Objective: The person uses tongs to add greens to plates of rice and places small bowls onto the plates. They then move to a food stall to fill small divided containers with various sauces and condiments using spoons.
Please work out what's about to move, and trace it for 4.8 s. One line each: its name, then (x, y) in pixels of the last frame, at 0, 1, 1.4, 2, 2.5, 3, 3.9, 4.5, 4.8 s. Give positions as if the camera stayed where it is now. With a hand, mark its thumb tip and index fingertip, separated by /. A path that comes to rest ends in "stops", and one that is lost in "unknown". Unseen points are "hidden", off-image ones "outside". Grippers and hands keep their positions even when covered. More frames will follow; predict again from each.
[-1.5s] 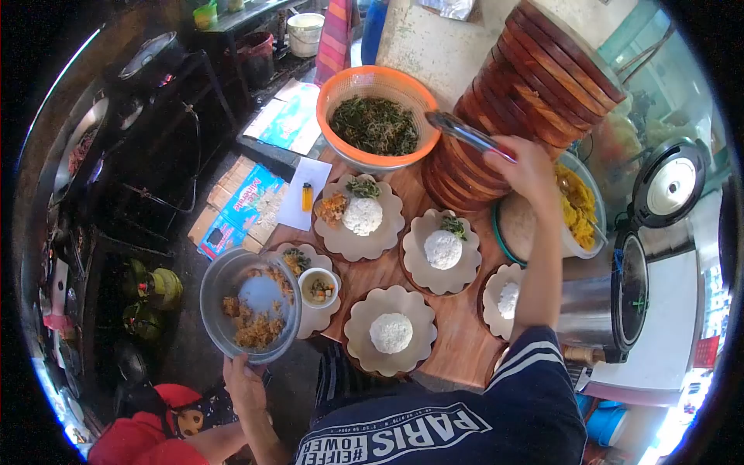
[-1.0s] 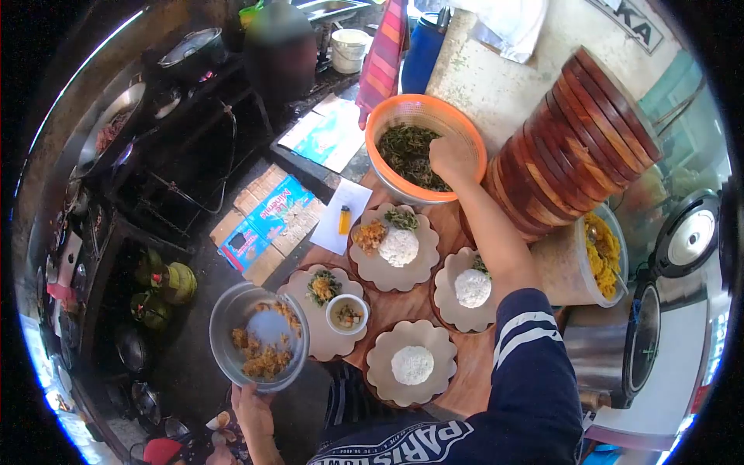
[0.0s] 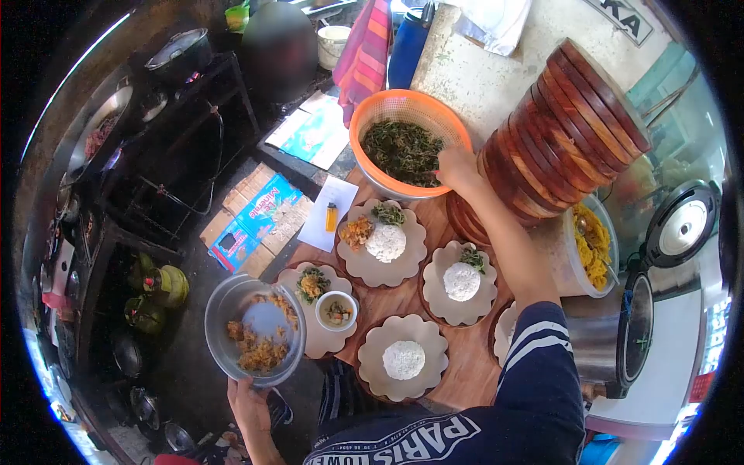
grey plastic bowl with orange topping: (255, 330) (272, 335) (275, 348) (293, 355) (291, 356) (280, 343) (264, 298) (263, 306) (263, 305)
metal tongs with red handle: hidden (454, 177) (470, 260) (445, 355) (454, 357) (484, 237) (441, 158) (437, 175) (441, 166)
left hand: (248, 378)/(240, 360) (258, 383)/(254, 364) (262, 394)/(259, 377) (278, 400)/(275, 384) (276, 402)/(272, 385) (267, 389)/(263, 372) (245, 342)/(245, 331) (249, 352)/(247, 335) (249, 350)/(247, 333)
right hand: (442, 175)/(448, 167) (470, 193)/(472, 186) (501, 284)/(499, 269) (461, 369)/(465, 355) (470, 370)/(472, 354) (504, 256)/(506, 240) (455, 172)/(458, 168) (446, 172)/(448, 172) (451, 174)/(453, 174)

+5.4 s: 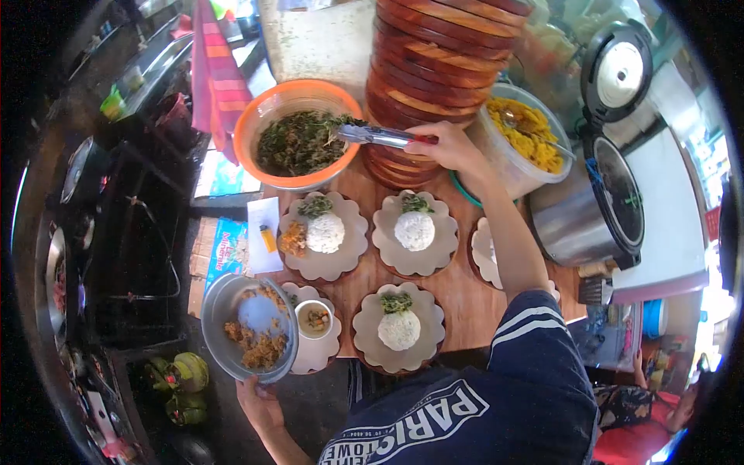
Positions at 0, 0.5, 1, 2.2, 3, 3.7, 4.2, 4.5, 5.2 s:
grey plastic bowl with orange topping: (249, 329) (290, 296) (347, 289) (464, 281) (402, 297) (291, 328) (247, 356) (252, 337) (308, 319)
metal tongs with red handle: (386, 137) (549, 220) (538, 235) (560, 245) (563, 236) (459, 164) (374, 127) (341, 116) (549, 232)
left hand: (252, 378)/(244, 363) (283, 350)/(278, 333) (331, 345)/(322, 325) (453, 317)/(450, 304) (382, 360)/(376, 340) (292, 377)/(282, 359) (261, 395)/(253, 383) (261, 377)/(253, 364) (293, 373)/(292, 360)
right hand: (409, 151)/(407, 137) (565, 237)/(566, 222) (547, 244)/(552, 242) (561, 262)/(567, 258) (566, 255)/(569, 251) (488, 193)/(488, 171) (346, 123)/(346, 122) (360, 123)/(363, 116) (562, 248)/(562, 238)

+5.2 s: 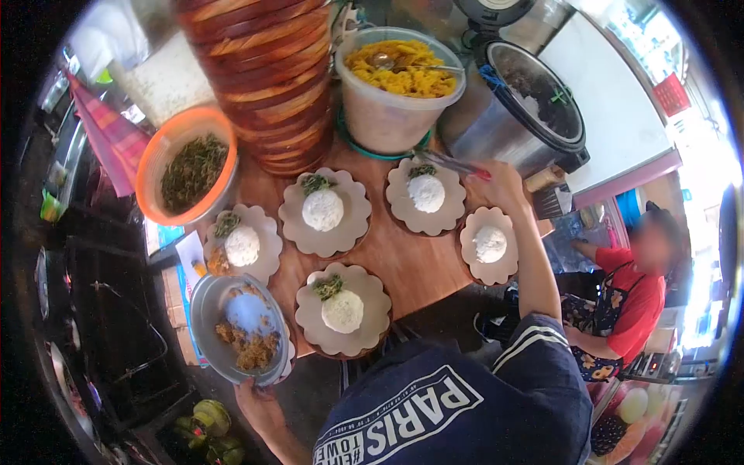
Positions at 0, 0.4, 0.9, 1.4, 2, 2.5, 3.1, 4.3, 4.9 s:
grey plastic bowl with orange topping: (238, 330) (261, 315) (260, 317) (249, 337) (204, 357) (197, 358) (202, 352) (212, 353) (298, 289)
metal tongs with red handle: (451, 164) (452, 174) (457, 170) (437, 197) (196, 153) (191, 149) (193, 152) (211, 159) (519, 211)
left hand: (241, 378)/(240, 367) (265, 370)/(256, 353) (269, 371)/(259, 355) (257, 385)/(255, 375) (218, 395)/(209, 383) (209, 393)/(202, 384) (213, 385)/(206, 376) (226, 394)/(217, 382) (294, 341)/(287, 327)
right hand: (471, 177)/(470, 166) (465, 184)/(471, 181) (470, 180)/(476, 178) (449, 218)/(455, 201) (209, 161)/(212, 148) (204, 147)/(211, 141) (203, 150)/(209, 139) (225, 165)/(226, 149) (536, 225)/(538, 210)

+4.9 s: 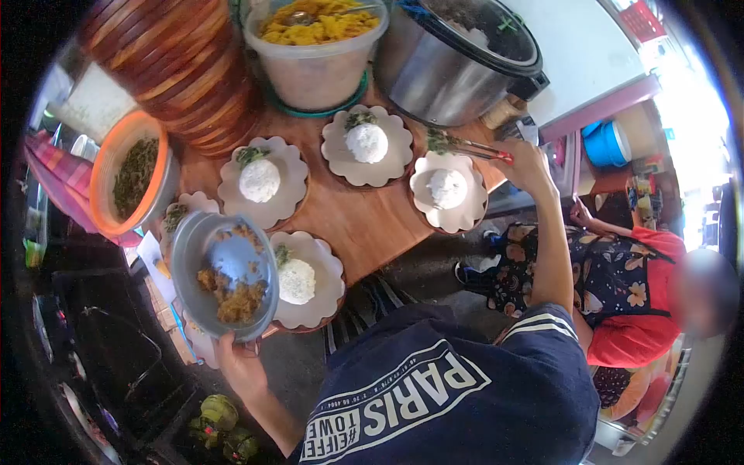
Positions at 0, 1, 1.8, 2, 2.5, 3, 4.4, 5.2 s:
grey plastic bowl with orange topping: (224, 277) (342, 219) (249, 280) (258, 270) (302, 251) (342, 225) (391, 214) (359, 211)
metal tongs with red handle: (470, 148) (491, 152) (158, 208) (257, 257) (305, 257) (377, 226) (482, 185) (412, 226)
left hand: (227, 334)/(222, 319) (337, 271)/(322, 255) (266, 322)/(244, 308) (271, 313)/(248, 300) (306, 293)/(283, 277) (335, 266)/(316, 249) (385, 249)/(369, 232) (357, 250)/(339, 233)
right hand: (494, 161)/(495, 144) (513, 168)/(513, 155) (184, 202)/(173, 187) (291, 250)/(272, 231) (342, 251)/(324, 236) (407, 234)/(399, 214) (500, 202)/(500, 188) (436, 233)/(428, 215)

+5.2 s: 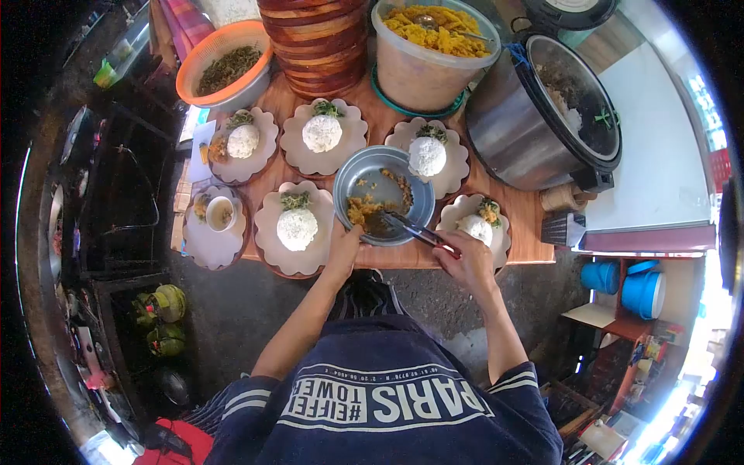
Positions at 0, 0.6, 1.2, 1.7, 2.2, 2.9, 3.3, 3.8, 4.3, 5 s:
grey plastic bowl with orange topping: (384, 196) (373, 172) (362, 176) (364, 169) (367, 170) (361, 178) (352, 182) (316, 180) (257, 206) (221, 264)
metal tongs with red handle: (420, 232) (456, 168) (456, 149) (427, 160) (404, 194) (457, 146) (454, 148) (351, 205) (290, 225) (304, 209)
left hand: (361, 228)/(356, 206) (357, 200)/(351, 184) (349, 206)/(344, 190) (346, 199)/(338, 184) (348, 199)/(335, 180) (346, 209)/(336, 193) (335, 215)/(325, 199) (305, 222)/(287, 199) (258, 247)/(238, 230) (229, 299)/(217, 288)
right hand: (438, 252)/(439, 233) (472, 190)/(473, 179) (466, 167)/(472, 157) (451, 174)/(454, 161) (428, 209)/(426, 191) (468, 164)/(474, 152) (472, 167)/(477, 155) (379, 219)/(374, 193) (318, 228)/(307, 209) (323, 218)/(323, 209)

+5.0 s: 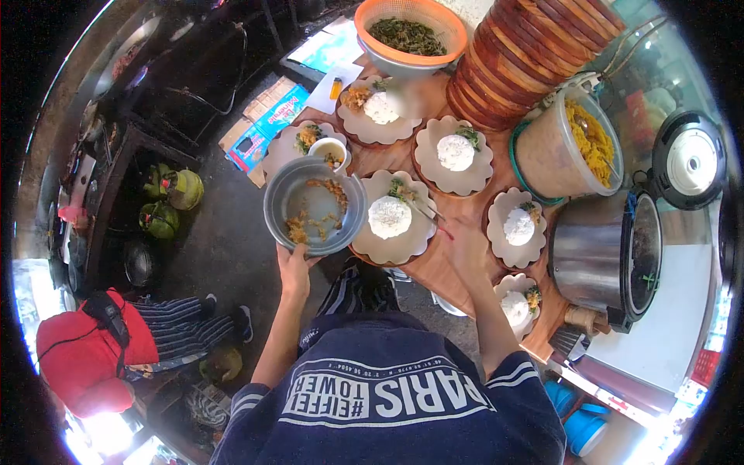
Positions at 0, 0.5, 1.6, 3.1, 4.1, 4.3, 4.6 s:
grey plastic bowl with orange topping: (315, 207) (328, 200) (395, 173) (397, 145) (396, 137) (393, 133) (385, 127)
metal tongs with red handle: (429, 214) (425, 213) (426, 200) (490, 146) (439, 144) (438, 139) (420, 146)
left hand: (303, 245)/(292, 225) (315, 235)/(304, 217) (368, 202)/(361, 179) (375, 172)/(370, 154) (369, 159)/(359, 135) (365, 157)/(354, 132) (361, 155)/(348, 130)
right hand: (442, 233)/(445, 225) (441, 232)/(445, 219) (445, 220)/(448, 201) (498, 166)/(504, 158) (455, 156)/(458, 143) (458, 155)/(462, 143) (442, 163)/(447, 155)

